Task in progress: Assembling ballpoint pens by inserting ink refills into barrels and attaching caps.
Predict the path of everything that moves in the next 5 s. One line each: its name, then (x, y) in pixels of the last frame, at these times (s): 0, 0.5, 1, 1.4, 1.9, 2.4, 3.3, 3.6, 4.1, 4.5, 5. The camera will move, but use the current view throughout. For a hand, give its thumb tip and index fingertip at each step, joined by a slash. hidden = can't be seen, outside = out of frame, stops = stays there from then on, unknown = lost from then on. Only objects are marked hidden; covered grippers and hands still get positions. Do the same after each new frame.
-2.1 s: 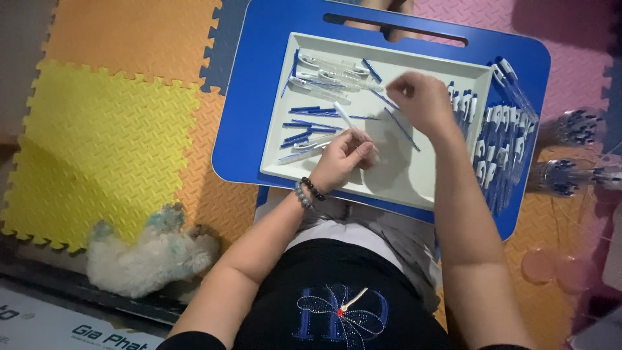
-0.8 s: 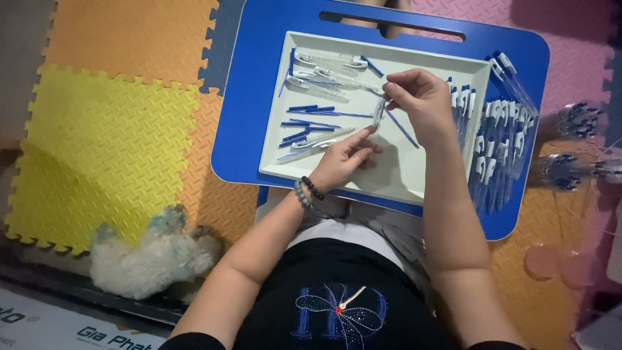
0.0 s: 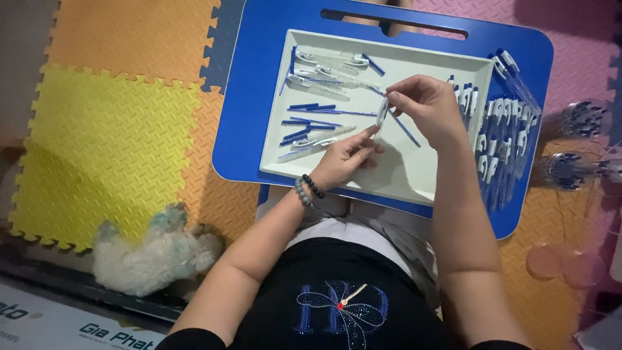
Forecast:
blue ink refill: (403, 127) (403, 127) (416, 98) (431, 64) (413, 66) (397, 84) hidden hidden hidden hidden hidden
short blue pen plunger: (373, 64) (373, 64) (373, 64) (373, 64) (373, 64) (373, 64) (373, 64) (370, 60) (412, 78) stops
right hand: (390, 95)/(391, 90) (398, 96)/(396, 90) (410, 114)/(404, 92) (428, 67)/(467, 22) (410, 69)/(438, 26) (398, 88)/(410, 56) (385, 72)/(385, 63) (375, 69)/(376, 55) (411, 86)/(415, 50) (410, 81)/(415, 56) (408, 82)/(416, 58)

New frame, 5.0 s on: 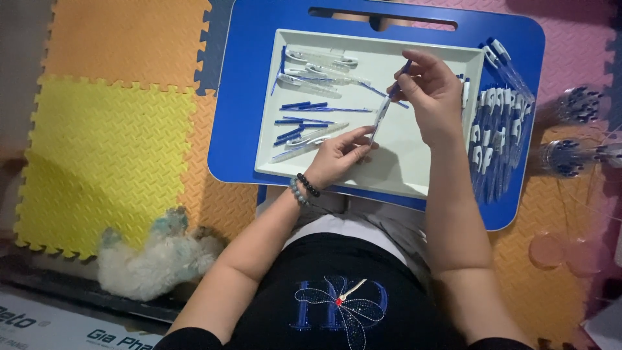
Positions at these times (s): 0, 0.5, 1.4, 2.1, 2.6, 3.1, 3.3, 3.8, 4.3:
short blue pen plunger: (400, 78) (394, 81) (395, 87) (390, 90) (386, 92) hidden hidden hidden hidden
right hand: (400, 79)/(405, 54) (398, 84)/(396, 61) (398, 82)/(400, 65) (392, 88)/(391, 73) (387, 87)/(393, 78) (389, 85)/(387, 83) (389, 85)/(386, 84) (390, 88)/(383, 88) (389, 89)/(389, 93)

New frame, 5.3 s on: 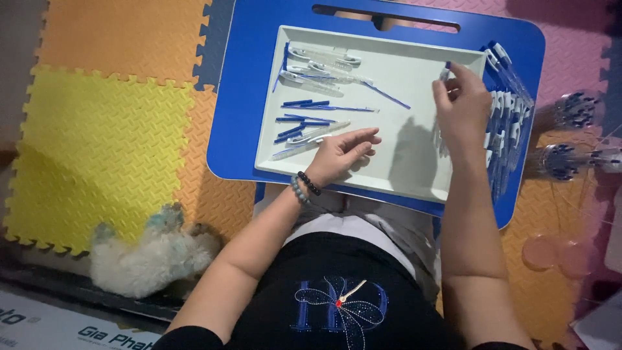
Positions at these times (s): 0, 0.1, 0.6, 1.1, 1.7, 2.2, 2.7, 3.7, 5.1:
clear pen barrel with white clip: (334, 57) (334, 57) (334, 57) (337, 60) (381, 128) (359, 141) (364, 132) (374, 129) (371, 127)
left hand: (368, 149)/(376, 130) (368, 149)/(377, 133) (367, 148)/(376, 133) (369, 151)/(377, 136) (361, 132)/(374, 131) (363, 147)/(369, 143) (359, 144)/(362, 119) (363, 146)/(369, 120) (365, 147)/(368, 118)
right hand: (439, 87)/(451, 64) (442, 86)/(452, 67) (374, 72)/(368, 67) (363, 71)/(364, 63) (398, 111)/(393, 103) (383, 111)/(380, 102) (394, 101)/(388, 91) (384, 96)/(385, 92) (412, 105)/(412, 97)

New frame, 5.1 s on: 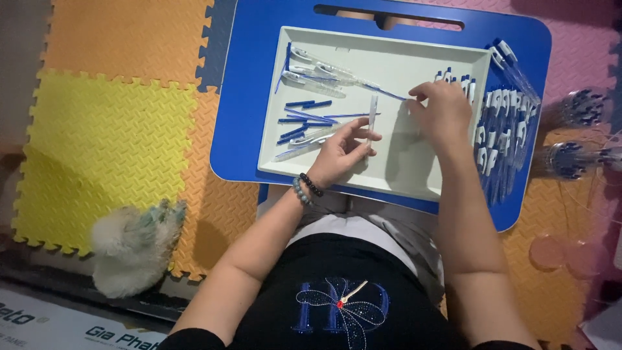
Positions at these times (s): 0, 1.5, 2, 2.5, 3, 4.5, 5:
clear pen barrel with white clip: (371, 125) (377, 126) (375, 123) (374, 135) (379, 151) (333, 89) (357, 102)
short blue pen plunger: hidden hidden hidden hidden hidden (350, 81) (381, 76)
blue ink refill: (348, 116) (348, 116) (348, 116) (353, 114) (358, 112) hidden (371, 90)
left hand: (367, 146)/(369, 116) (365, 150)/(377, 125) (362, 151)/(374, 121) (369, 155)/(375, 129) (373, 168)/(381, 142) (336, 108)/(332, 86) (356, 119)/(361, 104)
right hand: (414, 103)/(414, 95) (408, 51)/(411, 41) (383, 90)/(386, 89) (326, 98)/(322, 85) (300, 157)/(280, 132) (361, 83)/(362, 77) (386, 84)/(388, 78)

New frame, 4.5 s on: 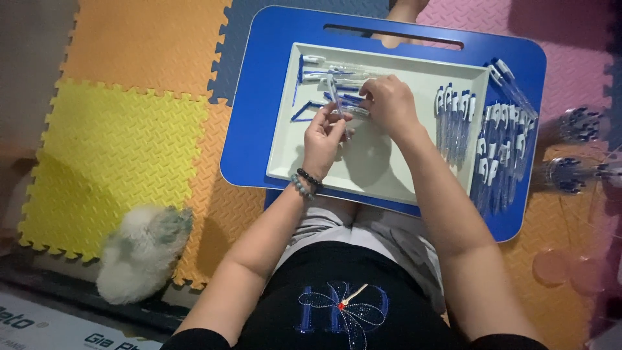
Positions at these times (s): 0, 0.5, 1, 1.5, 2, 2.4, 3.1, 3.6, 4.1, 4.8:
clear pen barrel with white clip: (338, 105) (361, 116) (363, 126) (374, 129) stops
short blue pen plunger: (354, 98) (383, 94) (399, 86) (395, 85) (395, 85) (395, 88) (394, 91) (394, 94) (392, 93) (386, 96)
left hand: (341, 123)/(337, 102) (359, 133)/(364, 118) (362, 147)/(361, 125) (363, 151)/(371, 129) (363, 151)/(371, 129) (366, 151)/(372, 128) (364, 151)/(372, 130) (365, 151)/(373, 129) (365, 149)/(372, 128) (364, 145)/(370, 126)
right hand: (364, 100)/(365, 95) (388, 101)/(389, 95) (405, 76)/(404, 63) (395, 79)/(404, 66) (398, 80)/(402, 67) (393, 85)/(400, 72) (396, 88)/(392, 75) (394, 90)/(397, 79) (391, 92)/(398, 80) (387, 93)/(388, 94)

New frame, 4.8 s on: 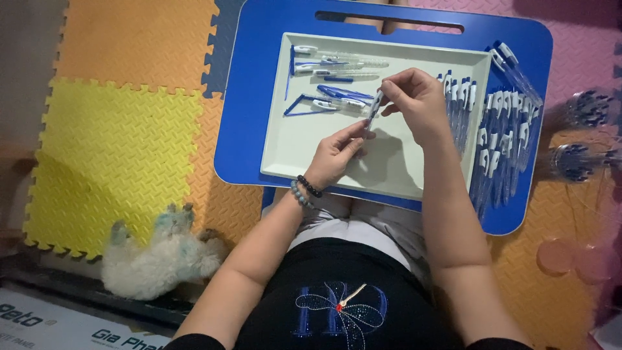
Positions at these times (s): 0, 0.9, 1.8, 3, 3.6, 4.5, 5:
clear pen barrel with white clip: (370, 118) (369, 121) (371, 121) (435, 108) stops
clear pen barrel with white clip: (351, 102) (351, 102) (351, 102) (357, 105) (375, 112) (355, 118) (357, 143)
left hand: (361, 139)/(367, 118) (362, 141)/(366, 120) (365, 142)/(366, 119) (362, 141)/(371, 135) (362, 141)/(369, 136) (351, 134)/(356, 122) (359, 147)/(362, 142)
right hand: (384, 83)/(385, 84) (384, 86)/(384, 92) (371, 101)/(379, 82) (373, 105)/(375, 99) (372, 111)/(375, 108) (374, 83)/(373, 72) (333, 99)/(336, 94)

